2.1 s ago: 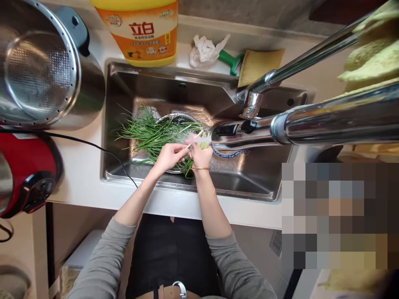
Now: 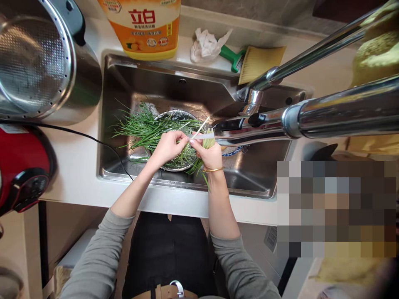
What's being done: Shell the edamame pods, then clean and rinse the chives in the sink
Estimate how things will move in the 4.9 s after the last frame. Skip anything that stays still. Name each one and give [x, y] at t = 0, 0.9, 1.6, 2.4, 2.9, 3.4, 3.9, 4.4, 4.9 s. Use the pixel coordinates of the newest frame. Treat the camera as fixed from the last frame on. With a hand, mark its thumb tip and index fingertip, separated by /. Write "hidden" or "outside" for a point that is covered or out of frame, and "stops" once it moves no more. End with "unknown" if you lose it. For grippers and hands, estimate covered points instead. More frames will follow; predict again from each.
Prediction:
bunch of chives: [204, 151] [201, 151] [220, 158] [248, 168] [194, 151] [194, 148] [196, 148] [203, 151] [205, 152]
single chive stalk: hidden hidden hidden hidden [184, 145] [183, 149] [185, 139] [193, 135] [194, 137]
left hand: [188, 138]/[186, 146] [189, 145]/[181, 154] [194, 143]/[185, 151] [175, 143]/[177, 144] [185, 144]/[182, 152] [182, 154]/[183, 153] [187, 144]/[182, 146] [192, 137]/[191, 139] [192, 138]/[191, 142]

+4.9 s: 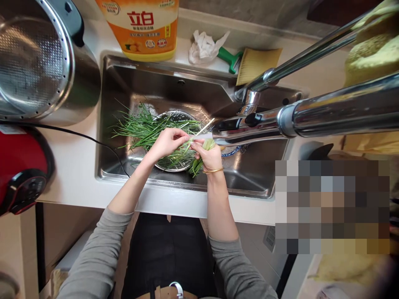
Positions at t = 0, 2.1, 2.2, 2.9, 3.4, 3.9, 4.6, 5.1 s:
bunch of chives: [204, 152] [299, 165] [319, 172] [231, 159] [195, 150] [196, 147] [196, 150] [200, 149]
single chive stalk: hidden hidden hidden hidden [179, 141] [186, 150] [185, 145] [180, 144]
left hand: [190, 138]/[189, 142] [174, 155]/[174, 157] [174, 159]/[178, 159] [175, 150]/[174, 152] [180, 142]/[179, 149] [192, 149]/[186, 160] [185, 146]/[185, 155] [182, 147]/[184, 154]
right hand: [189, 141]/[192, 139] [359, 133]/[323, 149] [391, 141]/[352, 153] [221, 141]/[221, 147] [180, 137]/[182, 137] [188, 130]/[186, 135] [187, 133]/[187, 133] [196, 126]/[193, 127]

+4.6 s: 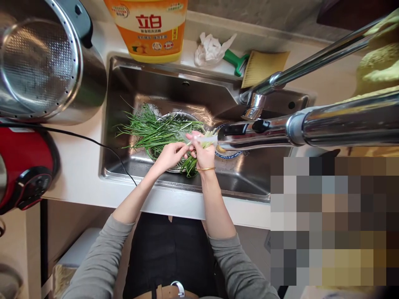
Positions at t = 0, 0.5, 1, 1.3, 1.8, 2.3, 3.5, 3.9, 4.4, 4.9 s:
single chive stalk: [188, 146] [183, 146] [182, 149] [182, 147] [183, 148] [187, 146] [190, 145] [192, 145] [193, 137] [191, 139]
left hand: [189, 147]/[188, 156] [185, 148]/[187, 155] [182, 153]/[184, 160] [181, 150]/[183, 155] [179, 153]/[179, 158] [192, 148]/[191, 159] [196, 145]/[196, 157] [195, 146]/[194, 157] [196, 138]/[195, 142] [193, 142]/[191, 142]
right hand: [190, 135]/[190, 135] [200, 128]/[197, 129] [199, 132]/[202, 134] [183, 139]/[186, 147] [192, 133]/[192, 141] [191, 135]/[188, 138] [193, 132]/[192, 138] [195, 129]/[191, 135] [199, 125]/[191, 130] [191, 137]/[193, 138]

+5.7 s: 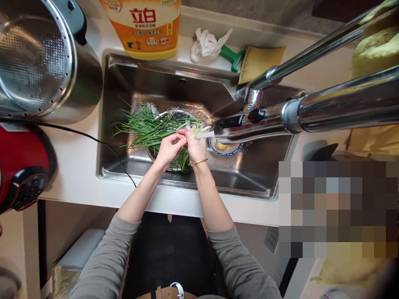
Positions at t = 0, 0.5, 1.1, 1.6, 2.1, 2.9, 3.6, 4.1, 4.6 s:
bunch of chives: [191, 147] [242, 156] [259, 166] [195, 150] [197, 147] [238, 156] [231, 158] [194, 146] [222, 151]
single chive stalk: [186, 135] [201, 150] hidden hidden hidden hidden hidden hidden hidden
single chive stalk: hidden hidden hidden [180, 140] [186, 143] [199, 142] [205, 145] hidden hidden
left hand: [192, 137]/[188, 142] [187, 151]/[184, 154] [186, 148]/[186, 150] [184, 141]/[184, 141] [188, 145]/[187, 146] [187, 143]/[183, 146] [164, 126]/[169, 131] [195, 128]/[199, 126] [203, 161]/[192, 164]
right hand: [187, 124]/[180, 132] [279, 132]/[263, 143] [251, 144]/[257, 143] [181, 133]/[185, 139] [187, 128]/[187, 133] [255, 137]/[248, 143] [244, 132]/[240, 141] [194, 121]/[192, 118] unknown

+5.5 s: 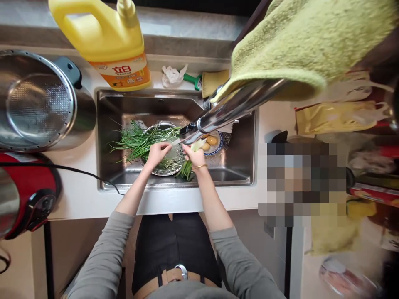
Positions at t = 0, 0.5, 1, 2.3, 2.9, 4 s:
bunch of chives: [192, 156] [177, 155] [180, 154] [188, 152] [243, 158] [179, 155]
single chive stalk: [174, 144] [167, 152] [172, 148] [176, 149] hidden hidden
left hand: [172, 146]/[172, 148] [170, 153]/[169, 155] [173, 152]/[174, 154] [174, 150]/[167, 159] [172, 161]/[171, 162] [167, 151]/[170, 157]
right hand: [181, 143]/[185, 144] [166, 140]/[166, 145] [172, 138]/[172, 141] [196, 124]/[195, 132] [238, 137]/[237, 139] [172, 138]/[173, 141]

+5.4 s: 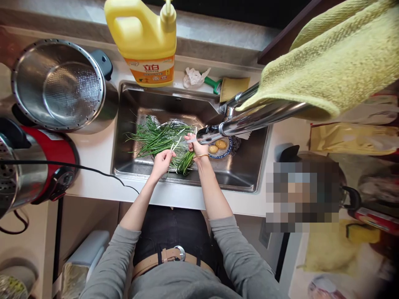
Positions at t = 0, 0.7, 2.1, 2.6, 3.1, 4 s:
bunch of chives: hidden [190, 155] [189, 153] [187, 152] [198, 154] [218, 158]
single chive stalk: [175, 147] [181, 147] [183, 147] [180, 151] [188, 144] hidden
left hand: [175, 151]/[175, 158] [179, 150]/[183, 155] [185, 146]/[185, 150] [182, 149]/[185, 148] [192, 145]/[187, 150] [181, 147]/[183, 146]

